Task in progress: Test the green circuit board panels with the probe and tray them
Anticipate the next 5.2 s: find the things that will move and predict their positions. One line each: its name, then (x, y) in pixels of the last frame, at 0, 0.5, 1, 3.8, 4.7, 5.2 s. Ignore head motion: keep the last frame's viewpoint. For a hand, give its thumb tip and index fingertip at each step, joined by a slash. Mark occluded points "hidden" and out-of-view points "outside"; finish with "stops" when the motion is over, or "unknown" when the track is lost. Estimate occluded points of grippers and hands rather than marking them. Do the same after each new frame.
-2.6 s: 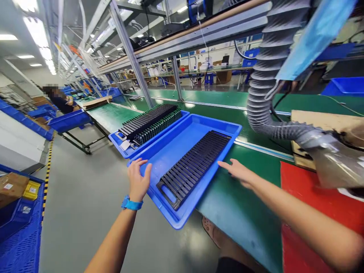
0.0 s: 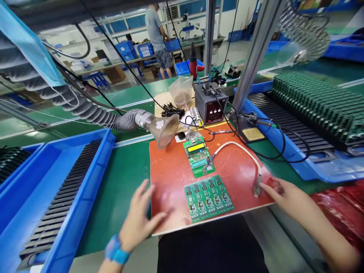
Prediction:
green circuit board panel: (208, 199) (210, 194) (210, 189) (210, 188) stops
test probe with white cable: (258, 187) (247, 187) (238, 181) hidden (242, 185) (241, 186)
left hand: (160, 213)/(150, 186) (201, 224)/(189, 184) (206, 220)/(190, 175) (203, 221)/(195, 178) (204, 213)/(196, 176) (205, 211)/(196, 174)
right hand: (261, 184)/(268, 181) (241, 185)/(240, 188) (235, 175)/(237, 183) unknown

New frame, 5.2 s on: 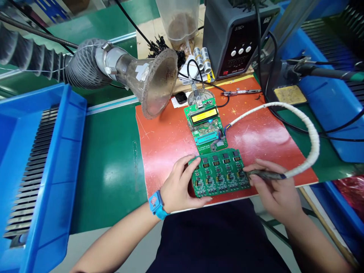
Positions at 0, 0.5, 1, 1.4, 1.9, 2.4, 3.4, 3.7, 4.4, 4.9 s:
test probe with white cable: (266, 174) (267, 175) (268, 175) (267, 176) (267, 176) (267, 176) (266, 175) (266, 175) (269, 173) (253, 175)
left hand: (211, 200)/(203, 158) (212, 201)/(203, 158) (211, 205)/(204, 161) (205, 207)/(207, 179) (206, 208)/(202, 177) (201, 205)/(198, 182) (208, 203)/(216, 177) (214, 206)/(219, 179) (212, 200)/(217, 177) (211, 197)/(212, 174)
right hand: (252, 175)/(252, 161) (253, 175)/(253, 164) (253, 175)/(254, 164) (251, 176)/(252, 165) (251, 176)/(253, 166) (251, 175)/(252, 166) (251, 174)/(251, 166) (251, 173)/(250, 167) (253, 174)/(255, 163) (240, 177)/(239, 167)

